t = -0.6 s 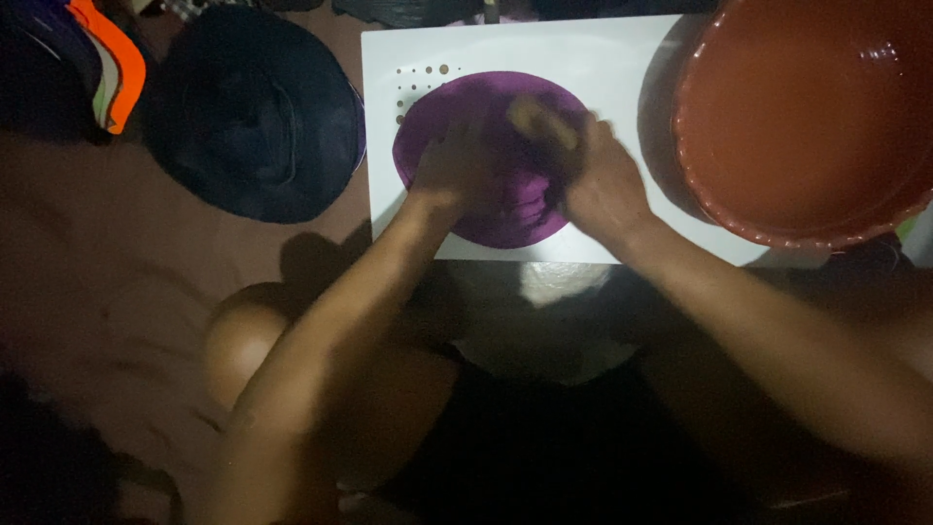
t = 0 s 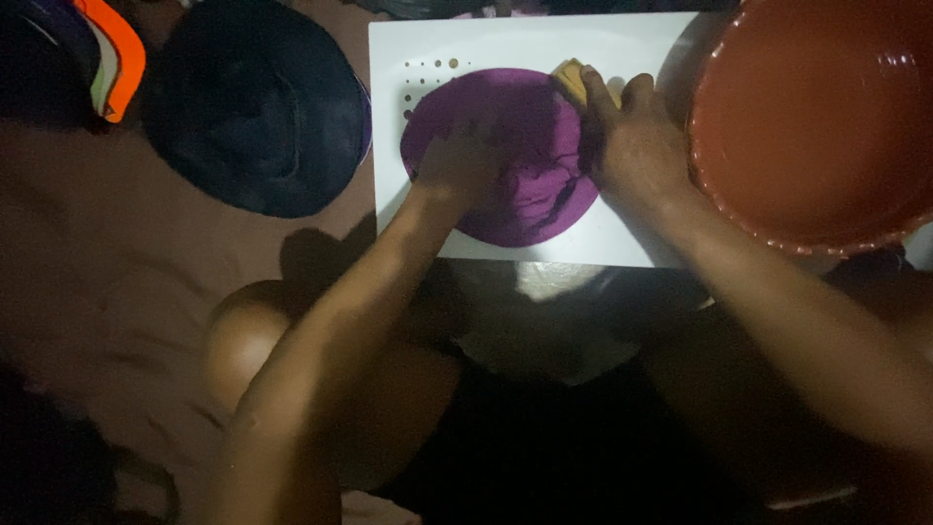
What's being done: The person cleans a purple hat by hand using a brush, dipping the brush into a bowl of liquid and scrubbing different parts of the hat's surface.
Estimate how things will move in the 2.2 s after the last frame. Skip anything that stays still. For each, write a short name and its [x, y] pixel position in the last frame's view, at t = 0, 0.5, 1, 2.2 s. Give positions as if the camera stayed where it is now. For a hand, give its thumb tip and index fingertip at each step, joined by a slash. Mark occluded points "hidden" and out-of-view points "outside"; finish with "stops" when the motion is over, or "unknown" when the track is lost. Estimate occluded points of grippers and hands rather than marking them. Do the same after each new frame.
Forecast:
yellow scrub brush: [586, 88] [573, 115] [555, 171] [583, 150]
left hand: [496, 192]/[505, 148] [505, 146]/[502, 131] [495, 133]/[471, 123] [476, 114]/[461, 131]
right hand: [594, 142]/[596, 75] [573, 157]/[587, 118] [556, 209]/[550, 157] [581, 188]/[590, 138]

